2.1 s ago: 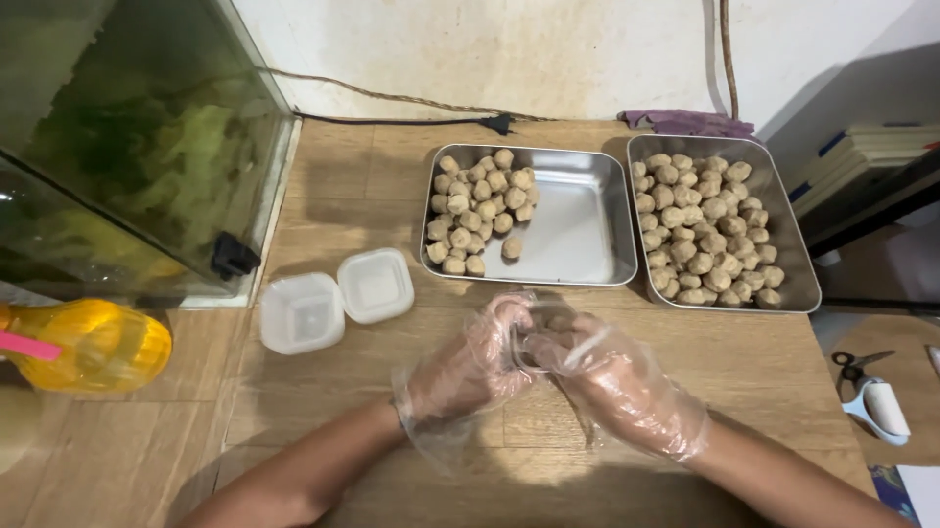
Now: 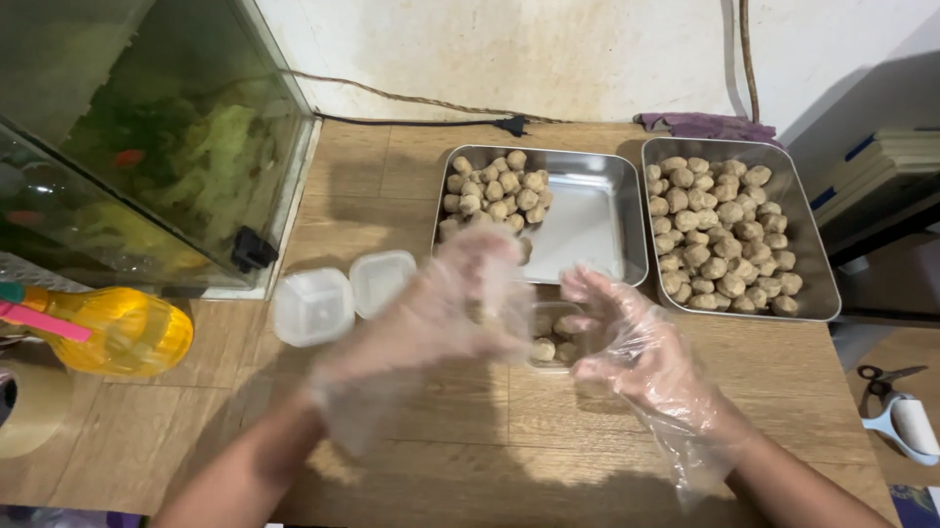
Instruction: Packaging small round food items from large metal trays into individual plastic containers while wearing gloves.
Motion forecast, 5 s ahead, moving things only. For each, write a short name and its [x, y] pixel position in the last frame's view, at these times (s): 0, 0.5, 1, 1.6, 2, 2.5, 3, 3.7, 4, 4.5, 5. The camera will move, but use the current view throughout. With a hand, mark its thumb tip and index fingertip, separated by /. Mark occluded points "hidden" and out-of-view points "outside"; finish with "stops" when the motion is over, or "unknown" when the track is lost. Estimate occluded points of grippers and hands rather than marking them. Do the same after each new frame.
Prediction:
small clear plastic container: [552, 337] [557, 340] [587, 366] [743, 502] hidden hidden hidden hidden hidden hidden hidden
small clear plastic container: [313, 307] [313, 307] [313, 307] [313, 307] [322, 310] [320, 303] [525, 336] [549, 332] stops
clear square plastic lid: [507, 311] [558, 334] [588, 361] [743, 498] hidden hidden hidden hidden hidden hidden hidden
round beige food ball: [520, 251] [520, 251] [520, 251] hidden hidden hidden [569, 313] [562, 340] stops
round beige food ball: hidden hidden hidden hidden hidden hidden hidden hidden [544, 224] [556, 317] [556, 317]
left hand: [521, 359]/[515, 248] [532, 314]/[519, 289] [585, 355]/[582, 337] [558, 415]/[562, 370] [331, 355]/[325, 265] [342, 359]/[335, 274] [514, 391]/[540, 308] [547, 379]/[551, 343] [546, 383]/[550, 346] [544, 379]/[548, 330] [547, 382]/[554, 307]
right hand: [571, 375]/[579, 270] [586, 323]/[571, 298] [575, 284]/[560, 268] [522, 266]/[527, 254] [555, 274]/[552, 257] [582, 294]/[586, 294] [558, 335]/[558, 303] [541, 202]/[525, 195] [571, 230]/[571, 226] [569, 237]/[575, 237] [562, 240]/[573, 239]

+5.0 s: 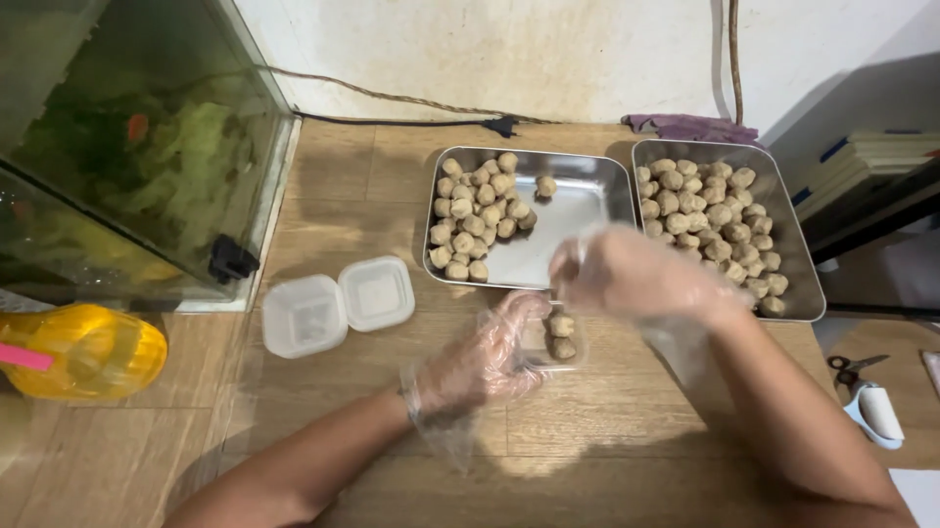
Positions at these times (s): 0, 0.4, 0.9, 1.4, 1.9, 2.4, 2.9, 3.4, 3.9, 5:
small clear plastic container: [552, 337] [548, 337] [550, 335] [544, 338] [551, 337] [551, 337] [551, 337] [554, 345] [690, 432] [748, 471]
clear square plastic lid: [376, 293] [376, 293] [376, 293] [376, 293] [384, 292] [392, 283] [566, 327] [554, 335] [689, 424] [748, 466]
left hand: [548, 388]/[553, 312] [557, 392]/[556, 311] [545, 383]/[541, 325] [548, 379]/[547, 308] [402, 349]/[398, 251] [434, 340]/[427, 243] [574, 372]/[535, 275] [542, 348]/[547, 330] [658, 397]/[658, 364] [327, 373]/[331, 277]
right hand: [559, 241]/[569, 240] [540, 230]/[544, 213] [520, 234]/[529, 221] [579, 332]/[573, 325] [622, 279]/[606, 286] [595, 312]/[598, 266] [591, 376]/[559, 298] [590, 387]/[573, 333] [558, 212]/[556, 192] [562, 242]/[538, 247]

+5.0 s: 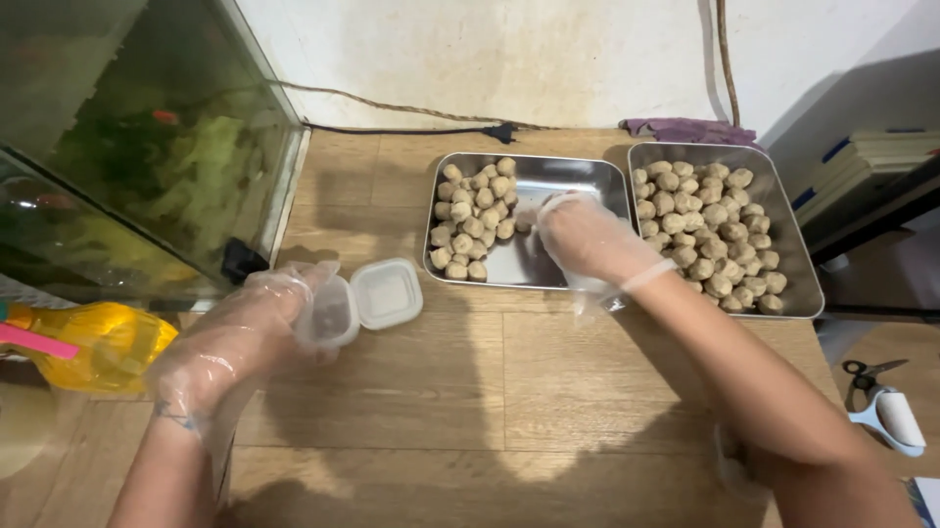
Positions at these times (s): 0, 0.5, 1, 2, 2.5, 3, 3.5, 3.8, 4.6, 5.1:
small clear plastic container: [326, 312] [327, 315] [324, 313] [544, 347] [542, 349] [536, 351] [536, 345] [527, 339] [538, 344] [537, 349]
round beige food ball: [524, 221] [524, 221] [524, 221] [524, 221] [524, 221] [524, 221] [542, 210] [545, 244] [553, 327] [553, 327]
left hand: [332, 360]/[337, 271] [337, 347]/[336, 266] [336, 360]/[334, 265] [549, 371]/[546, 343] [541, 392]/[542, 325] [541, 395]/[540, 311] [537, 390]/[532, 307] [532, 378]/[527, 299] [533, 381]/[542, 349] [533, 385]/[534, 338]
right hand: [558, 237]/[535, 243] [602, 308]/[577, 232] [592, 275]/[573, 262] [596, 342]/[585, 340] [581, 359]/[580, 343] [582, 309]/[585, 281] [547, 234]/[557, 226] [548, 314]/[537, 308] [496, 255]/[507, 248] [577, 298]/[577, 272]

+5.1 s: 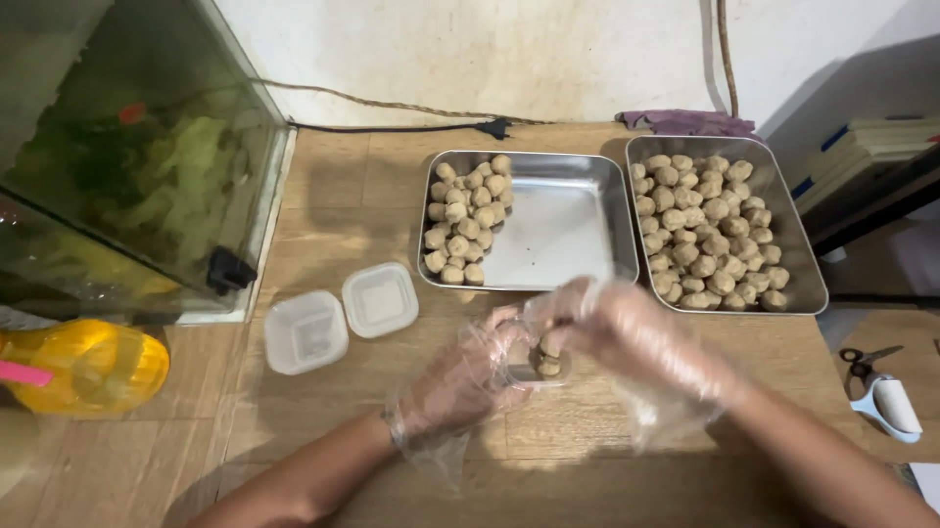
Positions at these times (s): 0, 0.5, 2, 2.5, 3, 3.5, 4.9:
small clear plastic container: [538, 356] [546, 345] [555, 341] [538, 336] [544, 337] [544, 337] [631, 379]
clear square plastic lid: [379, 299] [379, 299] [379, 299] [390, 299] [401, 298] [496, 326] [631, 374]
left hand: [535, 394]/[534, 346] [567, 394]/[549, 292] [534, 314]/[527, 331] [390, 358]/[370, 292] [375, 346]/[377, 308] [525, 367]/[517, 259] [604, 392]/[625, 361]
right hand: [579, 304]/[578, 278] [549, 340]/[533, 337] [564, 336]/[548, 319] [568, 335]/[546, 336] [620, 297]/[601, 299] [562, 368]/[556, 274] [578, 273]/[579, 290]

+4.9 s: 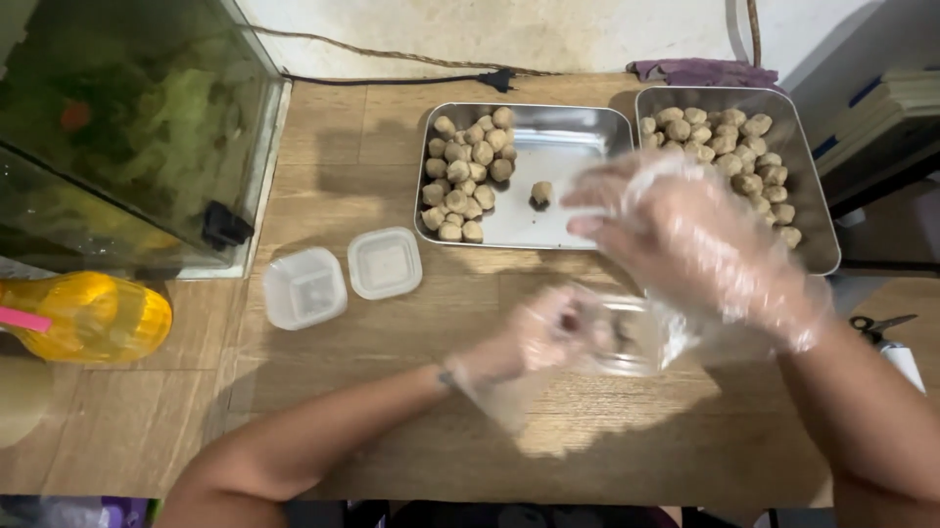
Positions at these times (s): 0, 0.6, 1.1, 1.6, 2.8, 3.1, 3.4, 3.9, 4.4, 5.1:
small clear plastic container: [623, 336] [749, 426] hidden hidden hidden hidden hidden hidden hidden hidden
small clear plastic container: [304, 289] [304, 289] [309, 290] [315, 288] [550, 290] [557, 292] [558, 288] [554, 295] [562, 302] [561, 305]
clear square plastic lid: [623, 330] [749, 422] hidden hidden hidden hidden hidden hidden hidden hidden
left hand: [596, 349]/[618, 318] [633, 387]/[625, 397] [311, 340]/[301, 246] [323, 333]/[315, 268] [538, 336]/[563, 256] [550, 344]/[559, 277] [542, 334]/[541, 310] [543, 333]/[535, 322] [545, 341]/[533, 329] [561, 343]/[560, 322]
right hand: [566, 222]/[568, 241] [494, 147]/[503, 166] [633, 271]/[605, 211] [636, 260]/[629, 254] [563, 223]/[559, 220] [538, 207]/[540, 208] [498, 198]/[509, 183] [570, 292]/[561, 286] [509, 171]/[509, 157] [502, 218]/[515, 192]

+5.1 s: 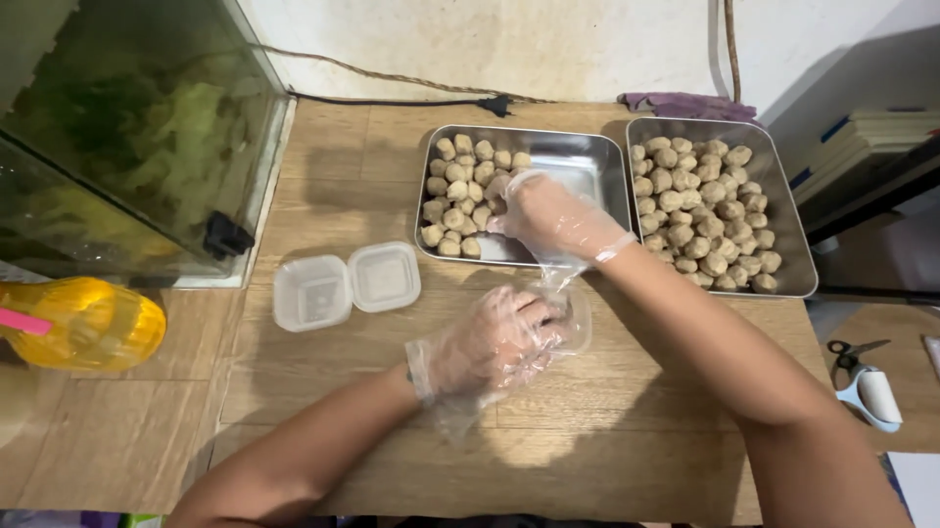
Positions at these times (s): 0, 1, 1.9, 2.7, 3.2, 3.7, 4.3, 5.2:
small clear plastic container: [560, 321] [550, 320] [559, 321] [566, 317] [566, 317] [566, 317] [566, 317] [620, 344]
clear square plastic lid: [383, 276] [383, 276] [383, 276] [383, 276] [396, 273] [433, 265] [580, 302] [620, 339]
left hand: [558, 358]/[557, 338] [556, 347]/[554, 336] [548, 323]/[532, 335] [400, 337]/[388, 227] [396, 317]/[412, 226] [419, 274]/[461, 211] [588, 350]/[562, 255] [606, 358]/[604, 307]
right hand: [501, 237]/[513, 212] [521, 255]/[540, 248] [590, 289]/[573, 296] [618, 290]/[609, 285] [620, 294]/[604, 279] [595, 320]/[585, 270] [575, 355]/[570, 257] [574, 271]/[560, 235]

